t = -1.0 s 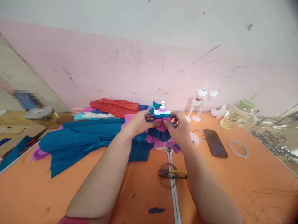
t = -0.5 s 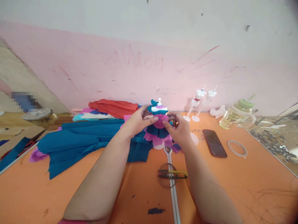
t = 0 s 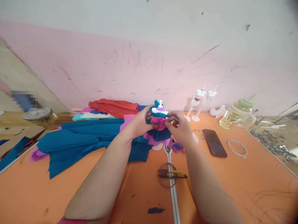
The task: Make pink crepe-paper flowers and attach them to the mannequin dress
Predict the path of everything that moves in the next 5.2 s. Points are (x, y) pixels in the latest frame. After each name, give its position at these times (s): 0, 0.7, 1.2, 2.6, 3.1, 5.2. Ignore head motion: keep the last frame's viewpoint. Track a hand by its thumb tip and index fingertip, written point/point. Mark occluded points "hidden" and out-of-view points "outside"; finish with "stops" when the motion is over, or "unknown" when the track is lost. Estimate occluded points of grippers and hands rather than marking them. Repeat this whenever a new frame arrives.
thread snips: (172, 174) (172, 174) (172, 174) (167, 174) (167, 183) (165, 174)
small dark teal paper scrap: (156, 210) (156, 210) (156, 210) (146, 214) (149, 197) hidden
left hand: (161, 127)/(160, 107) (159, 114)/(158, 106) (162, 124)/(158, 105) (146, 205)/(151, 201) (144, 191)/(145, 191) unknown
right hand: (166, 122)/(168, 117) (164, 122)/(166, 124) (165, 122)/(167, 125) (169, 179)/(171, 171) (159, 194)/(157, 174) (172, 175)/(171, 173)

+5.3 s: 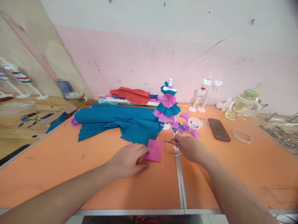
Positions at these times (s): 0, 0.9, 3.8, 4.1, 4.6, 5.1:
thread snips: (172, 142) (179, 137) (171, 146) (157, 165) (158, 165) (163, 165)
pink crepe-paper piece: (154, 151) (153, 160) (157, 149) (157, 148) (157, 147) (152, 150)
large teal crepe-paper sheet: (119, 119) (119, 119) (116, 119) (116, 120) (118, 112) (118, 112)
left hand: (147, 165)/(149, 156) (150, 155)/(151, 154) (151, 141)/(153, 142) (147, 132)/(148, 123) (152, 112)/(151, 108) unknown
right hand: (178, 145)/(177, 143) (184, 143)/(174, 136) (174, 146)/(173, 147) (164, 164)/(158, 158) (166, 163)/(160, 161) (171, 163)/(165, 162)

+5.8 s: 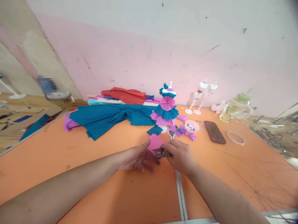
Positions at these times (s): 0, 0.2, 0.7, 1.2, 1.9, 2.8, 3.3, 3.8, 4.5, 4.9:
pink crepe-paper piece: (155, 144) (150, 145) (145, 136) (145, 136) (145, 136) hidden hidden (148, 138) stops
left hand: (152, 140)/(160, 157) (152, 141)/(156, 146) (149, 140)/(149, 136) (150, 142)/(149, 137) (151, 143)/(149, 139) unknown
right hand: (167, 150)/(162, 148) (164, 151)/(160, 151) (161, 152)/(162, 158) (158, 149)/(157, 162) (159, 150)/(160, 162) (158, 150)/(161, 161) stops

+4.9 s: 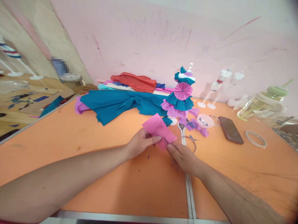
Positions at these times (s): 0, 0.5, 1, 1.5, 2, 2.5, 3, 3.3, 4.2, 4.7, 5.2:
pink crepe-paper piece: (160, 131) (160, 131) (160, 132) (160, 131) (161, 133) (162, 134) (161, 136) (161, 136) (163, 139) stops
left hand: (164, 138)/(163, 134) (164, 139)/(164, 135) (164, 139)/(164, 133) (164, 138)/(163, 136) (165, 140)/(164, 136) (164, 139)/(165, 133) (164, 139)/(165, 134) (165, 140)/(164, 134) (164, 141)/(163, 127) (163, 136)/(163, 125) (163, 140)/(164, 123)

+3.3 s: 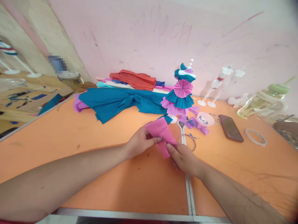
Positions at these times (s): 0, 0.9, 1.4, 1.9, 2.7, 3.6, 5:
pink crepe-paper piece: (161, 134) (163, 137) (164, 136) (164, 137) (166, 137) (165, 139) (169, 144)
left hand: (165, 138)/(164, 132) (164, 139)/(163, 125) (162, 134)/(163, 123) (163, 138)/(164, 121) (164, 136)/(163, 138) (164, 139)/(164, 141) (165, 138)/(164, 144)

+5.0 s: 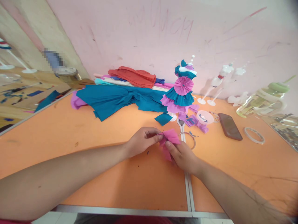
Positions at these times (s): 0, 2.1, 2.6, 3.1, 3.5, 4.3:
thread snips: (167, 141) (182, 145) (185, 142) (185, 139) (184, 136) (186, 133)
thin roll of white tape: (187, 141) (187, 141) (187, 141) (178, 139) (168, 137) (167, 135)
pink crepe-paper piece: (169, 142) hidden (162, 138) (163, 138) (167, 132) (167, 132)
right hand: (165, 141)/(170, 154) (185, 145)/(183, 144) (190, 147)/(188, 141) unknown

